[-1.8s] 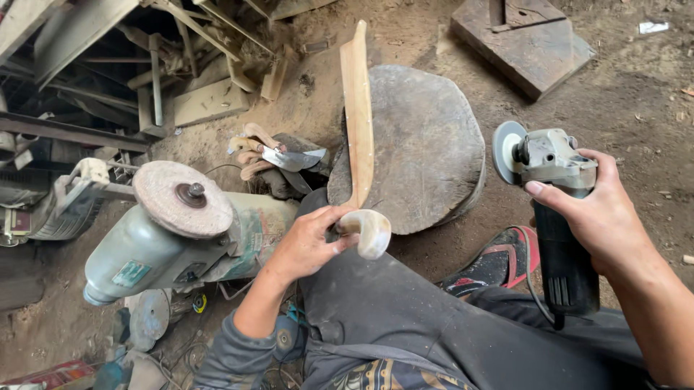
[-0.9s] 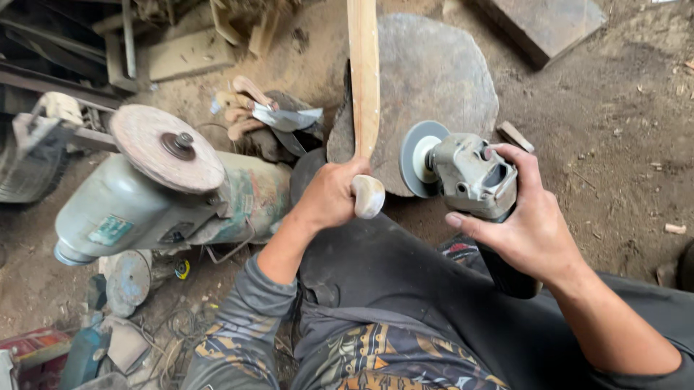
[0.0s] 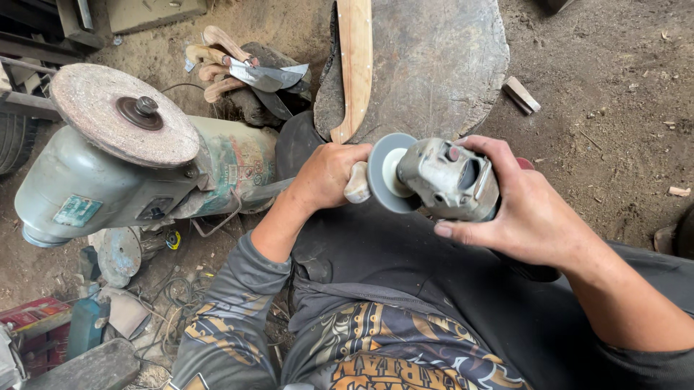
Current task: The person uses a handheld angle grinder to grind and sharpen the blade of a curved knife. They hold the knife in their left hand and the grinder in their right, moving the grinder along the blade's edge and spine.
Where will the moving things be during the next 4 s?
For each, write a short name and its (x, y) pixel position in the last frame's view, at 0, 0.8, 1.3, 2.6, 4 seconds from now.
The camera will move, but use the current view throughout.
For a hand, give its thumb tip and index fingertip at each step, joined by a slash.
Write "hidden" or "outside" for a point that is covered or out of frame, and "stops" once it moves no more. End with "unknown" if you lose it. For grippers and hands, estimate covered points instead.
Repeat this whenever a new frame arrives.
long knife with curved wooden handle: (357, 184) (358, 183) (360, 176) (407, 99) (432, 115)
handheld angle grinder: (455, 186) (450, 190) (448, 186) (622, 118) (559, 133)
left hand: (375, 178)/(382, 156) (378, 176)/(389, 151) (377, 175)/(386, 153) (438, 127)/(408, 143) (450, 132)/(428, 112)
right hand: (444, 231)/(467, 139) (443, 236)/(469, 140) (443, 233)/(470, 139) (569, 135)/(683, 77) (512, 162)/(585, 76)

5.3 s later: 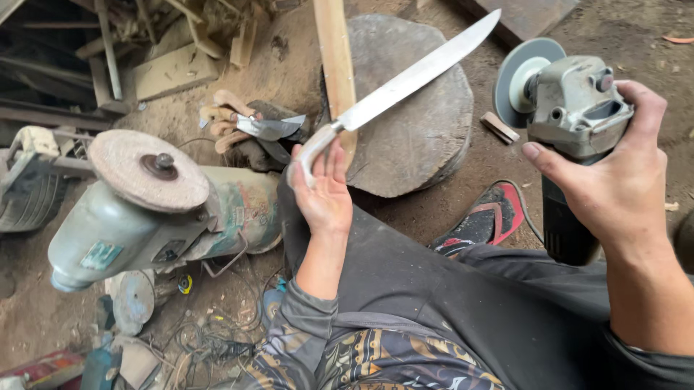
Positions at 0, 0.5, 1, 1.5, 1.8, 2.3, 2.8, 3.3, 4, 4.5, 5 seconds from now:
long knife with curved wooden handle: (393, 93) (399, 104) (402, 111) (404, 110) (409, 103) (411, 106) (416, 105) (409, 129) (419, 123) (424, 110) (424, 114)
handheld angle grinder: (570, 130) (418, 171) (376, 189) (386, 186) (405, 158) (399, 167) (385, 183) (452, 148) (412, 188) (422, 168) (411, 174)
left hand: (293, 161)/(299, 140) (314, 192)/(334, 165) (316, 197)/(336, 167) (324, 200)/(339, 168) (326, 196)/(339, 167) (330, 194)/(340, 167) (332, 187)/(349, 164) (359, 195)/(376, 193) (361, 184)/(389, 179) (371, 191)/(388, 178) (369, 191)/(385, 177)
right hand: (525, 150)/(612, 96) (412, 205)/(441, 138) (376, 219)/(392, 157) (386, 221)/(408, 153) (396, 197)/(425, 132) (394, 202)/(420, 139) (386, 214)/(405, 153) (434, 184)/(473, 123) (410, 219)/(432, 161) (428, 201)/(438, 146) (419, 212)/(427, 154)

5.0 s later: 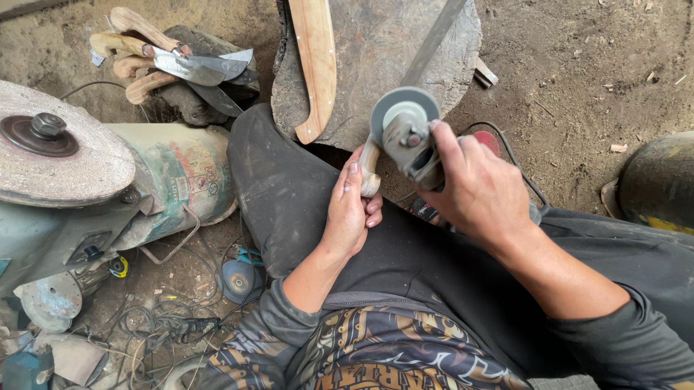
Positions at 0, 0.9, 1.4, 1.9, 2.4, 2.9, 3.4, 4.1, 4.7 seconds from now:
long knife with curved wooden handle: (419, 68) (414, 77) (414, 72) (407, 65) (405, 72) (406, 73) (417, 48) (427, 59) (427, 57)
handheld angle grinder: (412, 147) (400, 169) (404, 162) (414, 155) (404, 159) (400, 167) (443, 126) (528, 110) (526, 112)
left hand: (353, 164)/(367, 145) (347, 163)/(366, 144) (350, 162)/(367, 142) (349, 166)/(362, 148) (352, 167)/(365, 147) (352, 164)/(365, 151) (339, 149)/(373, 143) (481, 180)/(464, 174) (489, 174)/(478, 158)
right hand: (418, 191)/(436, 124) (402, 205)/(423, 139) (412, 201)/(430, 132) (406, 196)/(442, 125) (399, 196)/(432, 127) (401, 202)/(429, 134) (433, 170)/(478, 100) (501, 146)/(558, 76) (497, 146)/(557, 75)

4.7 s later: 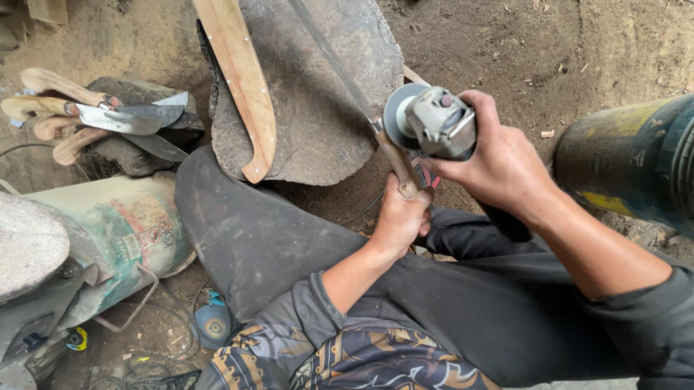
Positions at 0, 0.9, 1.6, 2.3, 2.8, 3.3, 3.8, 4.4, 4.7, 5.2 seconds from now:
long knife with curved wooden handle: (349, 85) (328, 77) (339, 58) (339, 52) (176, 171) (209, 258) (261, 265) (269, 265) (252, 253) (225, 246)
handheld angle grinder: (447, 130) (468, 114) (499, 102) (526, 97) (469, 112) (386, 142) (368, 151) (365, 147) (365, 149) (363, 154)
left hand: (430, 189)/(418, 175) (398, 193)/(375, 177) (414, 180)/(393, 192) (330, 13)/(317, 20) (171, 177)/(140, 155) (141, 376)/(150, 286) (228, 388)/(230, 365) outside/(232, 363) outside/(202, 347) outside/(154, 320)
right hand: (427, 166)/(468, 91) (442, 149)/(494, 78) (464, 134)/(529, 62) (481, 131)/(568, 52) (444, 157)/(509, 77) (376, 190)/(418, 109) (358, 198)/(392, 114) (356, 196)/(387, 116) (357, 198)/(389, 115) (356, 203)/(388, 122)

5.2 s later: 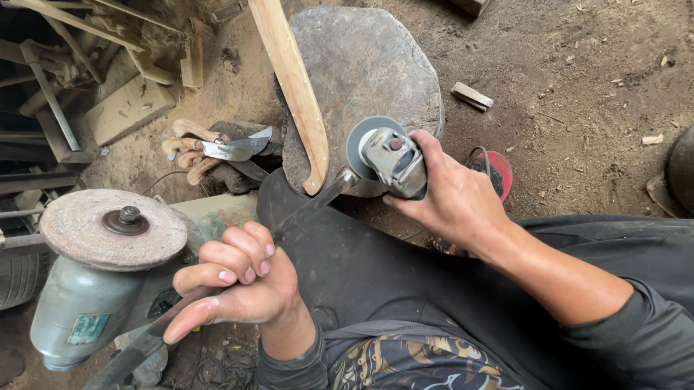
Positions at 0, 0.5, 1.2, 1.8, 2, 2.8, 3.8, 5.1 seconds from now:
long knife with curved wooden handle: (280, 234) (287, 239) (297, 242) (304, 243) (302, 243) (284, 233) (283, 234) (265, 233)
handheld angle grinder: (393, 163) (393, 162) (381, 159) (378, 157) (382, 162) (389, 163) stops
left hand: (172, 339)/(230, 279) (195, 360)/(246, 287) (262, 327)/(274, 312) (283, 325)/(286, 318) (277, 320)/(280, 311) (186, 337)/(234, 275) (188, 345)/(236, 279) (165, 301)/(213, 263)
right hand: (388, 205)/(414, 134) (388, 205)/(413, 133) (384, 201)/(405, 125) (382, 198)/(400, 121) (386, 205)/(405, 130) (389, 207)/(412, 132) stops

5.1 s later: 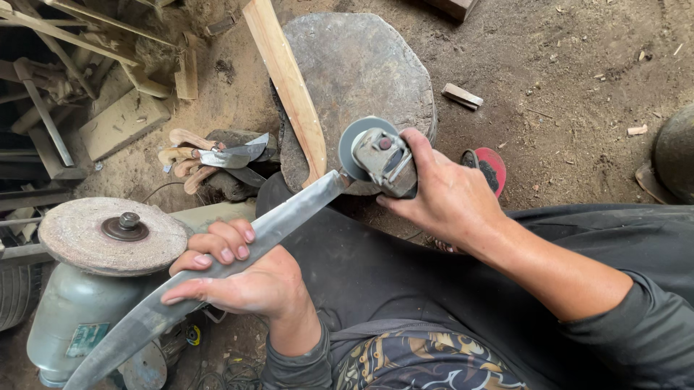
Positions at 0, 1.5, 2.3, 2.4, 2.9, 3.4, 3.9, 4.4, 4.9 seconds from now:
long knife with curved wooden handle: (262, 234) (246, 236) (247, 237) (252, 239) (257, 238) (246, 238) (246, 235) (176, 132) (390, 84)
handheld angle grinder: (384, 160) (389, 156) (392, 146) (390, 151) (377, 151) (393, 145) (396, 143) (468, 107) (536, 94)
left hand: (163, 304)/(212, 265) (151, 326)/(200, 249) (161, 326)/(210, 250) (164, 330)/(212, 253) (173, 338)/(218, 258) (178, 323)/(211, 257) (183, 316)/(212, 255) (108, 131)/(145, 127) (414, 1)/(404, 8)
right hand: (385, 204)/(407, 130) (388, 197)/(418, 123) (388, 190)/(419, 115) (387, 189)/(416, 114) (382, 192)/(405, 116) (389, 187)/(423, 112) (392, 186)/(429, 111) (438, 144)/(499, 67) (491, 116)/(581, 52)

